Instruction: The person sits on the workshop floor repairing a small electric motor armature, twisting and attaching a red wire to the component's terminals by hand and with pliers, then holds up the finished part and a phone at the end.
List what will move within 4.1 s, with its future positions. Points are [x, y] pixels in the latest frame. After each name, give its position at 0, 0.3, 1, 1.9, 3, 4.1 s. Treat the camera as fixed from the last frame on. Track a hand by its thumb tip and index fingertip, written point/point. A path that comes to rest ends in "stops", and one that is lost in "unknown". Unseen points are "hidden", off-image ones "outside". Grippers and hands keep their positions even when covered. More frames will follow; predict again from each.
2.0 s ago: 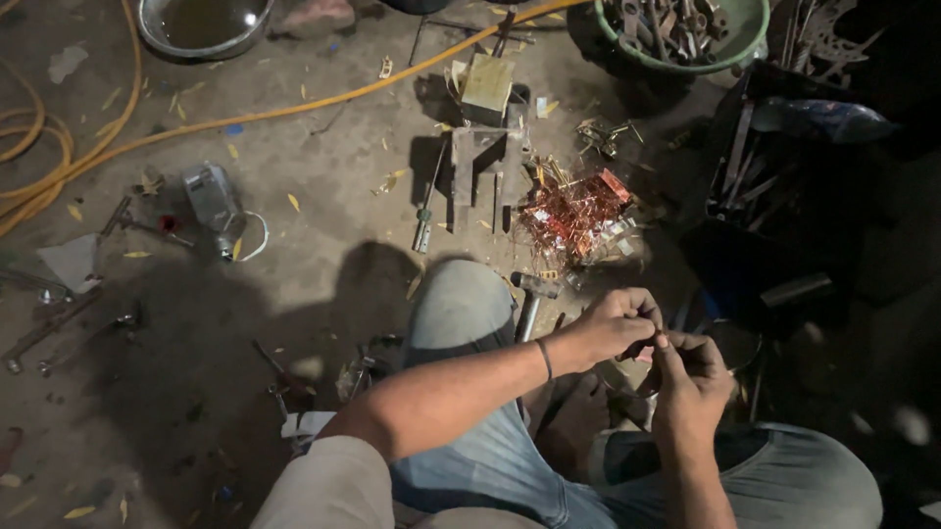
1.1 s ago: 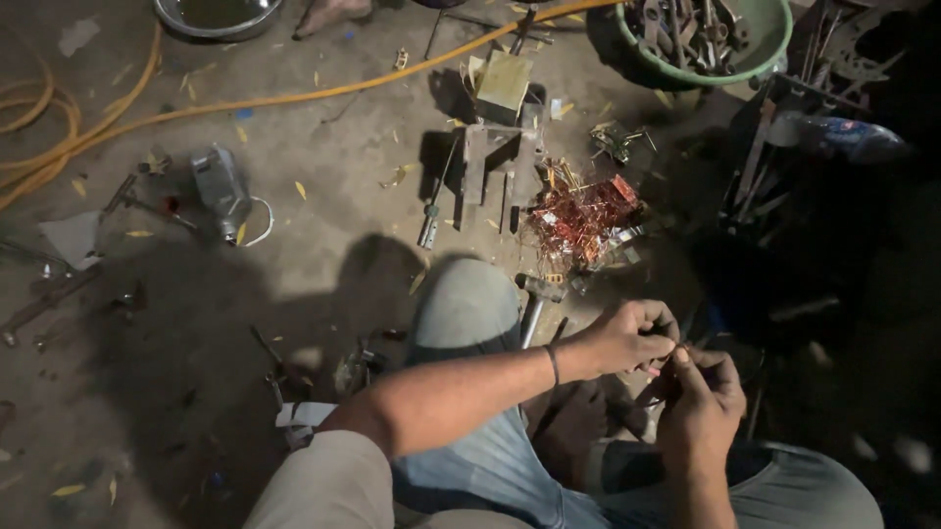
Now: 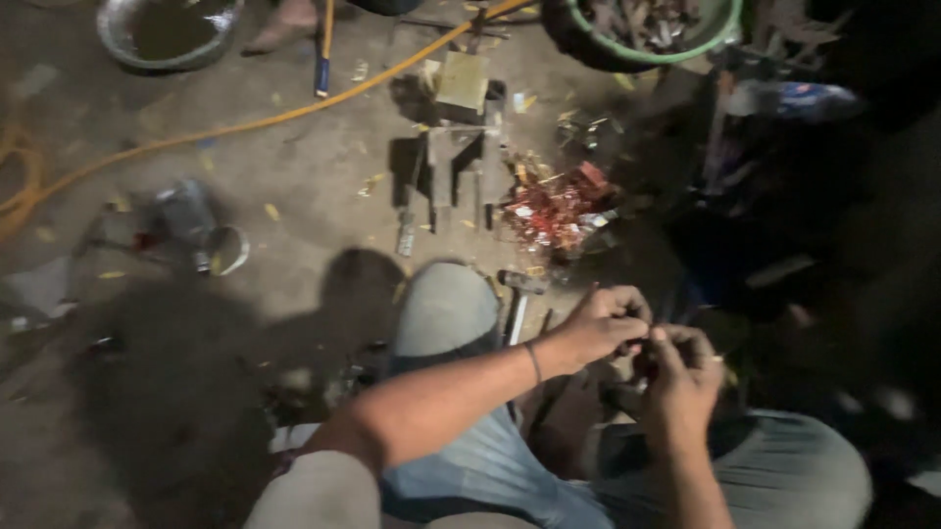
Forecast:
right hand: [657, 333]/[656, 335] [659, 338]/[661, 340] [667, 336]/[673, 330] [656, 342]/[656, 335] [660, 345]/[664, 338] [652, 357]/[657, 351]

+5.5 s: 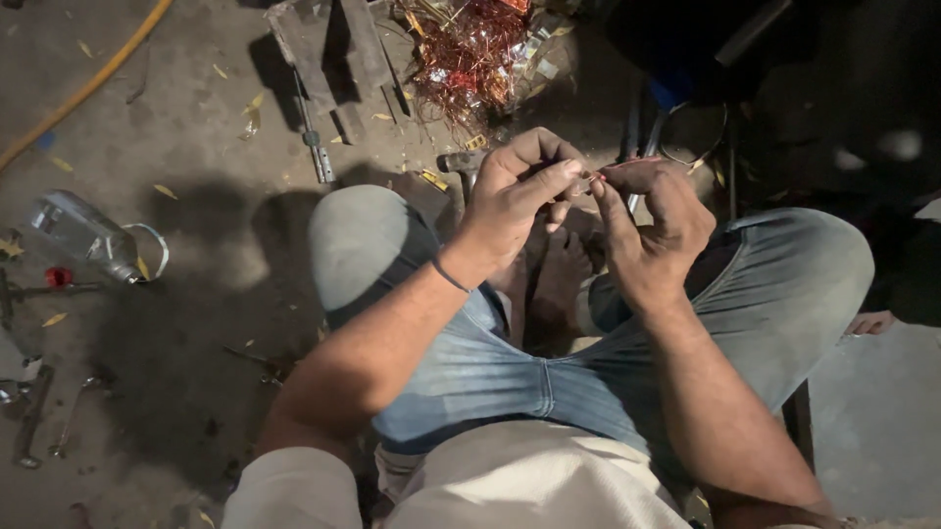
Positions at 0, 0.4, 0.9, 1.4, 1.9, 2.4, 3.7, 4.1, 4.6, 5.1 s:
thin red wire: hidden [542, 322] [546, 319] hidden hidden hidden [586, 102] [607, 100] [608, 105] [600, 106]
small dark motor part with copper leads: [591, 184] [601, 191] [598, 195] [594, 174] [592, 172] [625, 171] [613, 152] stops
left hand: [569, 166]/[571, 169] [574, 171]/[573, 172] [589, 179]/[590, 174] [587, 162]/[584, 157] [581, 162]/[583, 162] [565, 151]/[570, 138] [578, 149]/[594, 140] [584, 149]/[593, 138] [585, 148]/[596, 141] [587, 152]/[597, 145]
right hand: [600, 183]/[614, 183] [613, 181]/[611, 184] [603, 184]/[605, 188] [597, 164]/[603, 155] [594, 169]/[600, 163] [635, 149]/[639, 153] [624, 153]/[624, 152] stops

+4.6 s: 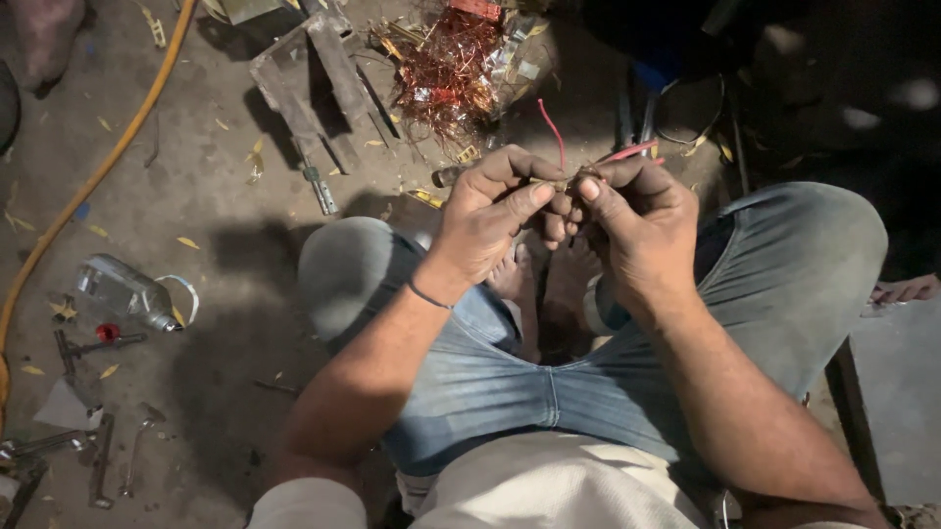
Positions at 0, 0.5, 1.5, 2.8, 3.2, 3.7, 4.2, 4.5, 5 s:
thin red wire: [559, 141] [551, 143] [502, 142] [548, 148] [537, 147] [524, 147] [507, 143] stops
small dark motor part with copper leads: [579, 185] [577, 189] [580, 185] [578, 191] [571, 191] [580, 185] [595, 169] stops
left hand: [542, 188]/[553, 178] [544, 192]/[555, 182] [563, 179]/[568, 178] [556, 185]/[563, 185] [539, 186]/[547, 186] [561, 199]/[564, 185] [572, 179]/[575, 179] stops
right hand: [590, 186]/[592, 181] [588, 189]/[593, 185] [590, 172]/[595, 172] [585, 188]/[592, 184] [582, 192]/[575, 174] [592, 185]/[588, 175] [609, 165]/[608, 158] stops

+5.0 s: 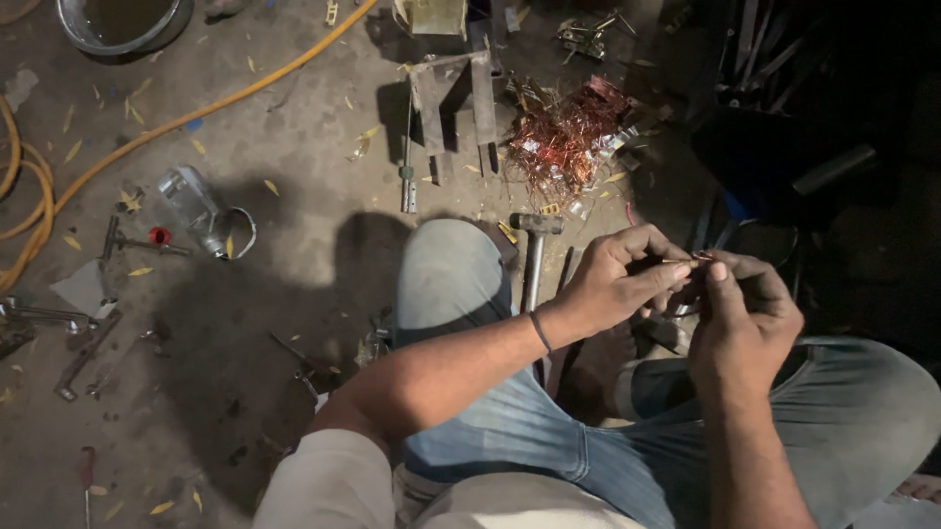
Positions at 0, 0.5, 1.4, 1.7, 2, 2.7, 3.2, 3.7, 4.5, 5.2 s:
thin red wire: [631, 216] [631, 216] [609, 226] [602, 230] [622, 228] [640, 232] hidden hidden hidden [666, 237]
small dark motor part with copper leads: [701, 267] [697, 271] [697, 276] [687, 281] [689, 281] [696, 289] [686, 277] [673, 285] [678, 290] [683, 288]
left hand: [681, 270]/[682, 269] [679, 272]/[680, 271] [679, 279]/[679, 273] [665, 280]/[665, 275] [667, 283]/[669, 277] [660, 286]/[671, 280] [679, 276]/[686, 271] [661, 277]/[663, 275] [666, 290]/[673, 288] [636, 280]/[662, 267]
right hand: [711, 270]/[710, 266] [714, 270]/[710, 266] [710, 273]/[705, 270] [706, 278]/[690, 275] [706, 282]/[694, 277] [713, 292]/[700, 284] [700, 283]/[697, 272] [687, 284]/[685, 278] [695, 293]/[695, 289] [696, 289]/[712, 286]

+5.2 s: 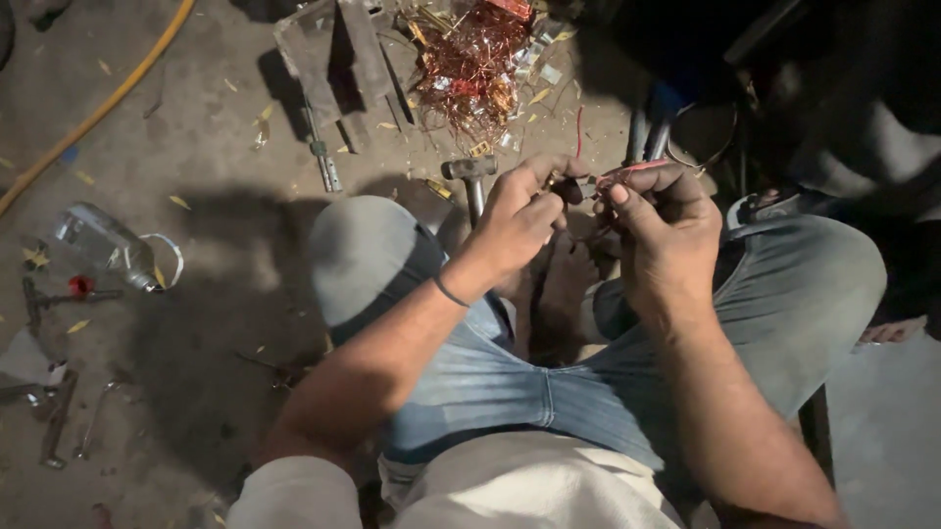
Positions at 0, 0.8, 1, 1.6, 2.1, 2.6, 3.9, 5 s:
thin red wire: [579, 140] [605, 125] [622, 125] [623, 131] [596, 141] stops
small dark motor part with copper leads: [604, 193] [622, 178] [623, 182] stops
left hand: [559, 196]/[583, 175] [590, 181]/[601, 168] [591, 182]/[602, 169] [595, 188]/[605, 176] [595, 191]/[601, 179] [603, 194]/[602, 183] [596, 189]/[603, 176] [595, 195]/[603, 180]
right hand: [618, 190]/[634, 182] [644, 180]/[659, 175] [643, 181]/[659, 181] [640, 190]/[653, 188] [626, 185]/[645, 183] [627, 188]/[645, 185] [624, 182]/[634, 172] [636, 185]/[645, 175]

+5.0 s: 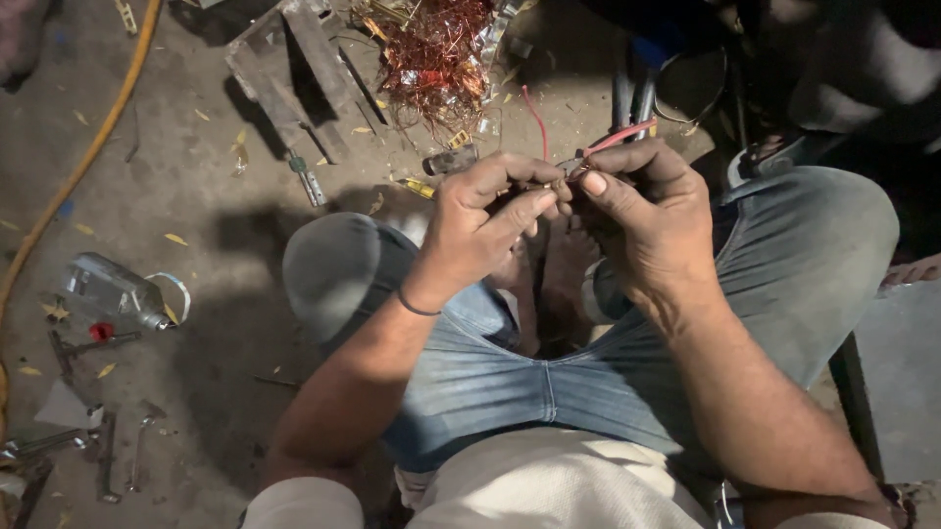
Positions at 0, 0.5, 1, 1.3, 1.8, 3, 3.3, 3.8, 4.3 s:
thin red wire: [543, 132] [529, 133] [548, 132] [547, 133] [554, 137] [524, 163] [551, 208] hidden hidden
small dark motor part with copper leads: [578, 181] [576, 183] [573, 182] [575, 181] [572, 185] [556, 186] [555, 187] [561, 198] hidden
left hand: [546, 197]/[555, 178] [541, 195]/[553, 178] [545, 195]/[554, 180] [546, 199]/[555, 180] [547, 204]/[552, 188] [547, 197]/[547, 192] [549, 201]/[544, 199] [556, 221]/[566, 178] [608, 349]/[669, 301]
right hand: [593, 178]/[603, 165] [592, 183]/[603, 166] [588, 182]/[597, 172] [587, 177]/[599, 168] [581, 187]/[596, 177] [564, 191]/[574, 180] [563, 192]/[568, 183] [570, 183]/[557, 176] [633, 271]/[578, 248]

